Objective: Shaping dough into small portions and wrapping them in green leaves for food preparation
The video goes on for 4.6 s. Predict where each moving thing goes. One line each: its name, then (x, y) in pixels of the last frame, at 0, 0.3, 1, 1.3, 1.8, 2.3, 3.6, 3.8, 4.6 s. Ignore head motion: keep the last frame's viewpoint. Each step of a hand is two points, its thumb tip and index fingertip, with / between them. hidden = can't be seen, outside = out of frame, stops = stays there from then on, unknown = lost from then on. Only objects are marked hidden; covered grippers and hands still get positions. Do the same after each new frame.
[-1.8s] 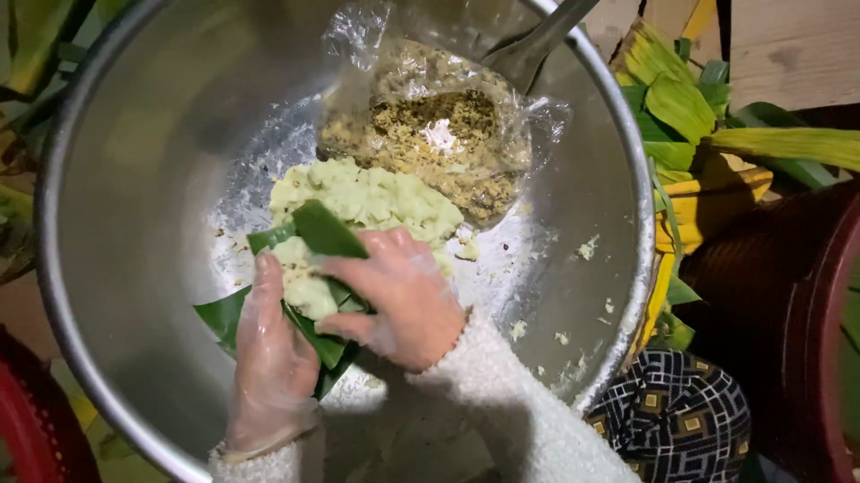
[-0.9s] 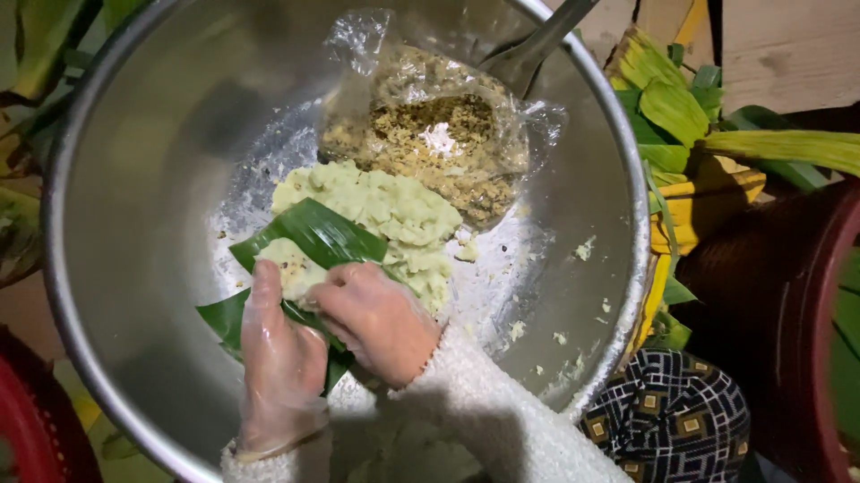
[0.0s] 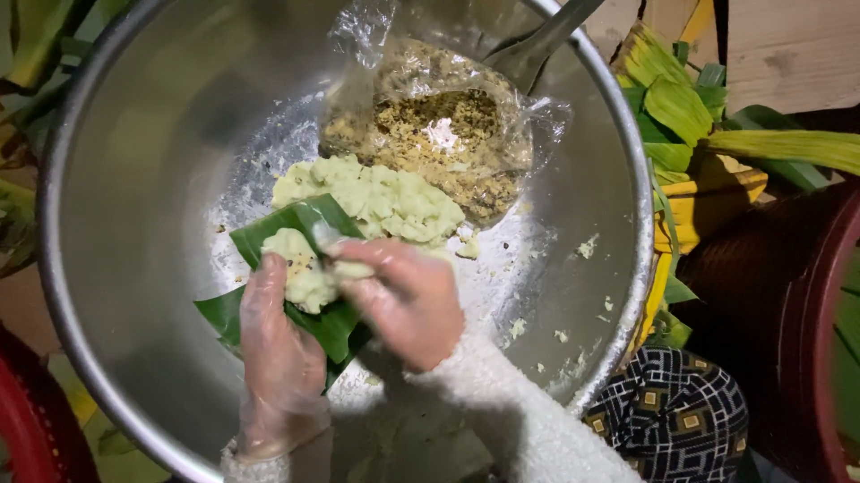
green banana leaf piece: (306, 268) (313, 258) (320, 258) (326, 271) (319, 262) (331, 304) (330, 267) (342, 283) (346, 269)
pale green dough portion: (301, 272) (294, 268) (277, 265) (310, 282) (307, 285) (308, 301) (315, 274) (334, 275) (330, 288)
left hand: (269, 261)/(288, 252) (246, 264)/(286, 247) (243, 268)/(288, 247) (237, 259)/(286, 235) (260, 261)/(288, 248) (266, 248)/(278, 262) (284, 255)/(293, 256) (309, 258)/(289, 259) (269, 256)/(333, 238)
right hand: (336, 279)/(327, 257) (309, 326)/(279, 267) (302, 328)/(269, 269) (351, 265)/(344, 198) (307, 309)/(283, 246) (341, 283)/(344, 267) (321, 300)/(324, 270) (352, 268)/(341, 263) (353, 298)/(337, 270)

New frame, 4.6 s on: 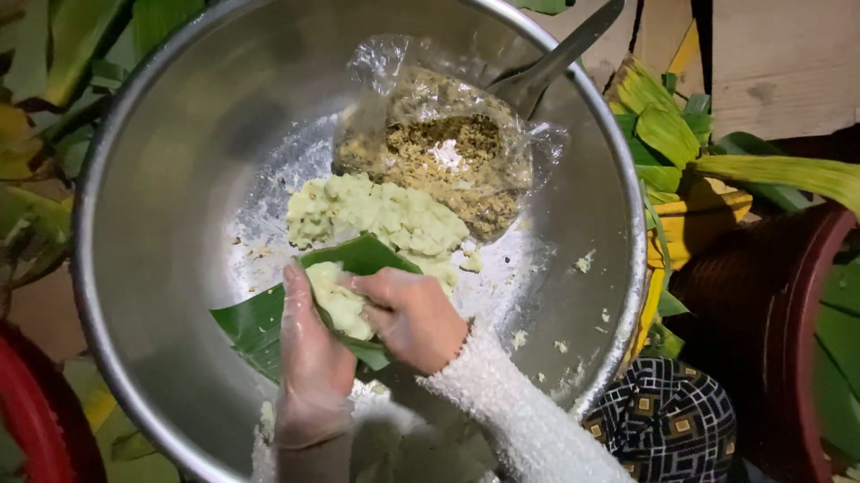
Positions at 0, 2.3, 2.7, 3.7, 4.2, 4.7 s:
green banana leaf piece: (356, 282) (425, 310) (388, 373) (310, 396) hidden hidden
pale green dough portion: (340, 299) (402, 326) hidden hidden hidden hidden
left hand: (287, 269)/(344, 252) (382, 328)/(393, 284) (362, 329)/(372, 311) (218, 345)/(273, 370) unknown
right hand: (361, 309)/(347, 283) (400, 375)/(418, 301) (353, 394)/(373, 364) (293, 417)/(308, 383) (411, 296)/(423, 295) (401, 419)/(401, 404)

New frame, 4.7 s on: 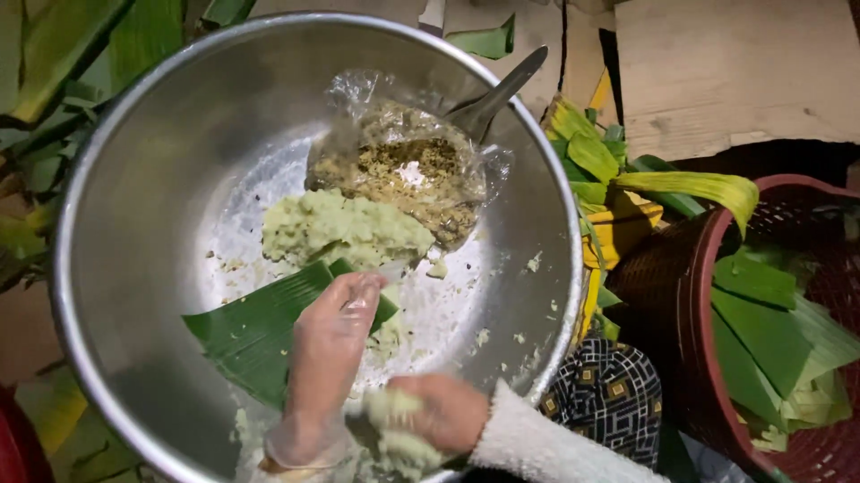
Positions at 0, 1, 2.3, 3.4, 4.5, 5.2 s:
pale green dough portion: (398, 427) (358, 308) (358, 296) (363, 298) (328, 289) (323, 291)
left hand: (378, 293)/(389, 280) (347, 299)/(347, 281) (358, 280)/(367, 254) (371, 272)/(371, 259) (346, 290)/(330, 264) (279, 272)/(312, 242)
right hand: (381, 407)/(379, 399) (384, 308)/(389, 331) (364, 351)/(362, 266) (367, 290)/(364, 287) (383, 177)/(375, 172) (346, 269)/(327, 262)

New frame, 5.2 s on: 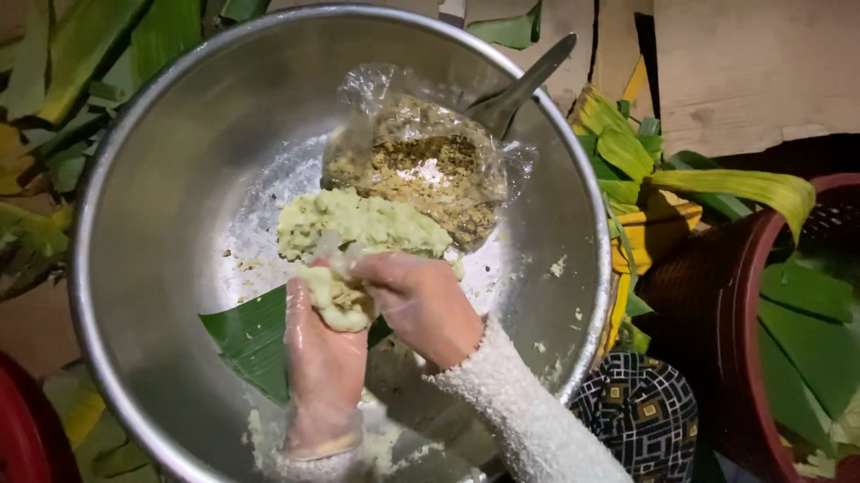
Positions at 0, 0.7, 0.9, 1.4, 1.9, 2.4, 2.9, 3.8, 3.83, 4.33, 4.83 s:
green banana leaf piece: (259, 335) (259, 335) (259, 335) (259, 335) (259, 335) (331, 327) (330, 268) (305, 270) (302, 269) (330, 279) (370, 276)
pale green dough portion: (339, 298) (353, 301) (324, 311) (341, 303) (335, 316) (407, 252) (356, 318) (316, 302) (317, 304) (336, 307) (382, 311)
left hand: (294, 280)/(329, 247) (292, 287)/(328, 260) (343, 300)/(313, 277) (329, 305)/(303, 252) (310, 374)/(320, 292) (333, 305)/(311, 286) (319, 285)/(337, 290) (280, 273)/(307, 271) (283, 274)/(311, 272) (304, 267)/(325, 297) (359, 293)/(361, 279)
right hand: (361, 276)/(342, 269) (358, 283)/(347, 268) (327, 332)/(314, 275) (356, 288)/(366, 219) (339, 305)/(329, 269) (430, 223)/(406, 216) (341, 307)/(322, 287) (314, 340)/(295, 284) (316, 343)/(300, 286) (361, 323)/(367, 284) (353, 337)/(357, 313)

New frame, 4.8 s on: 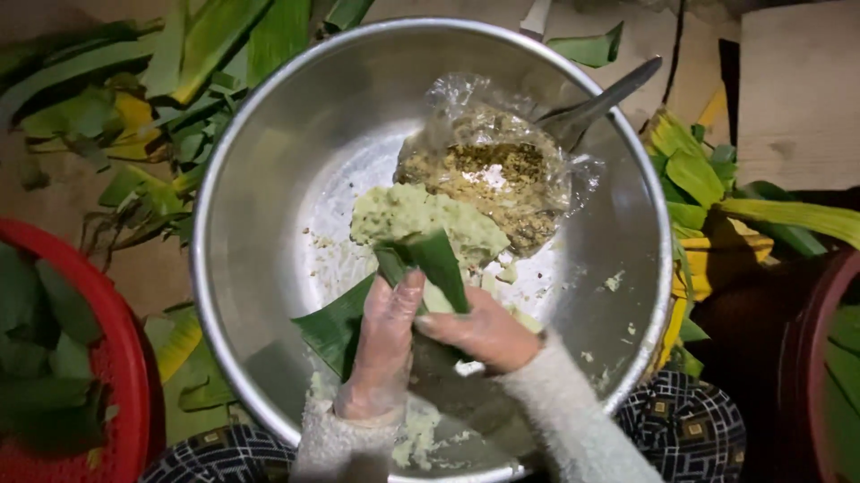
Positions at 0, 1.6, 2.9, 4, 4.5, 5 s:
green banana leaf piece: (430, 266) (234, 395) hidden hidden hidden hidden
green banana leaf piece: (336, 329) (336, 329) (329, 272) (343, 243) stops
left hand: (419, 280)/(421, 268) (220, 324)/(178, 320) (309, 250)/(237, 227) (397, 275)/(414, 257) (386, 283)/(390, 302) (393, 272)/(427, 280)
right hand: (408, 320)/(411, 300) (244, 382)/(242, 368) (432, 415)/(408, 416) (399, 305)/(411, 315) (389, 324)/(387, 318) (472, 189)/(460, 174)

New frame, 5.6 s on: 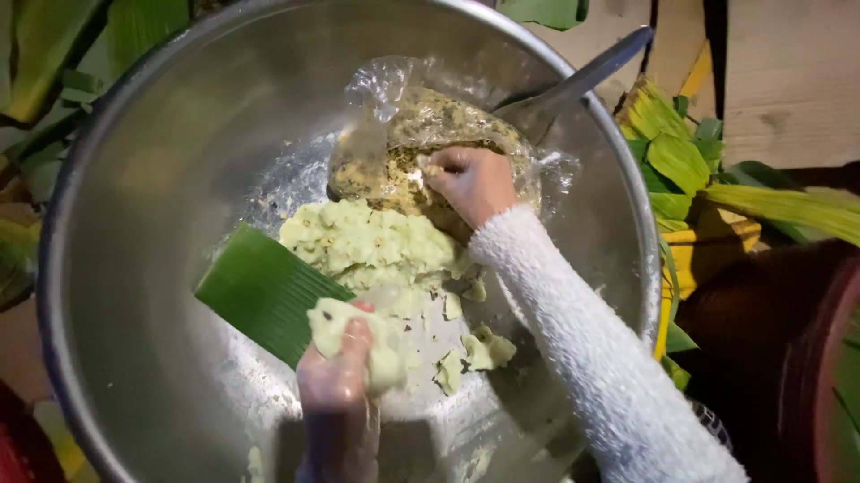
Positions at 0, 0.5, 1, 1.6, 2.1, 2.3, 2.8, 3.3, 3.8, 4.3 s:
pale green dough portion: (357, 342) (322, 334) (356, 324) (345, 362) (343, 349) (336, 369) (351, 355) (327, 356) (304, 347) (307, 346)
left hand: (364, 325)/(372, 311) (295, 326)/(345, 289) (305, 339)/(345, 291) (322, 333)/(336, 285) (283, 349)/(299, 277) (249, 353)/(278, 278) (321, 325)/(316, 273) (295, 328)/(295, 279) (296, 331)/(279, 285) (289, 319)/(285, 306)
right hand: (421, 175)/(422, 171) (346, 348)/(342, 305) (365, 323)/(345, 284) (346, 378)/(318, 286) (340, 339)/(321, 325) (351, 380)/(314, 302) (350, 349)/(321, 301) (339, 365)/(309, 307) (323, 362)/(319, 352) (320, 368)/(315, 361)

